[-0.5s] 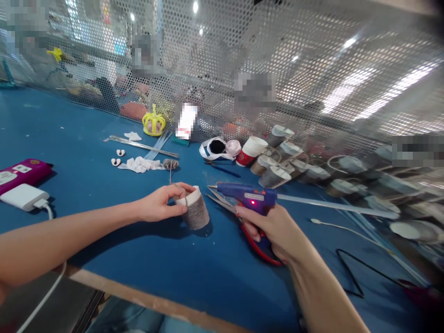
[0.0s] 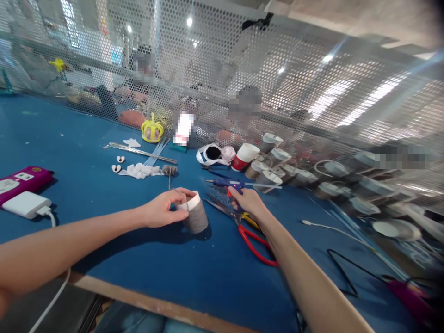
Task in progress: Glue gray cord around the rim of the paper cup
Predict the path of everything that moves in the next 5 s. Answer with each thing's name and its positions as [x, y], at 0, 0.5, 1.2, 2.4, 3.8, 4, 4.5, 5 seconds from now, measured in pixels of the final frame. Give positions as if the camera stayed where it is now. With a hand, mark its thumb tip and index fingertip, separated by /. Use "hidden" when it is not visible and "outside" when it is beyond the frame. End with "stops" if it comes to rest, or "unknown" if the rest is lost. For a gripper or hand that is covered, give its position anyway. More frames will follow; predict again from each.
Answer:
gray-wrapped paper cup: [195, 214] [194, 216] [198, 219] [202, 224] [196, 225] [194, 226] [194, 223] [194, 220]
left hand: [186, 213]/[181, 212] [190, 214]/[188, 213] [192, 215]/[185, 216] [196, 221]/[185, 219] [196, 227]/[191, 223] [197, 227]/[192, 223] [197, 222]/[196, 223] [197, 219]/[193, 221]
right hand: [229, 188]/[229, 191] [181, 200]/[190, 200] [219, 194]/[218, 197] [212, 201]/[209, 210] [206, 205]/[204, 211] [203, 207]/[201, 210] [202, 210]/[203, 216] [202, 209]/[203, 214]

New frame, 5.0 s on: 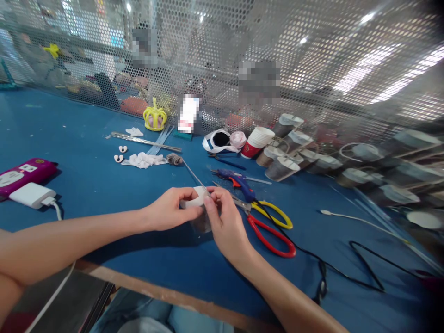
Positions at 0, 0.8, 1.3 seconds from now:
gray-wrapped paper cup: [199, 211] [207, 233] [207, 249]
left hand: [203, 209]/[198, 211] [202, 228]/[196, 227] [202, 244]/[197, 239]
right hand: [208, 199]/[209, 205] [174, 160]/[177, 157] unknown

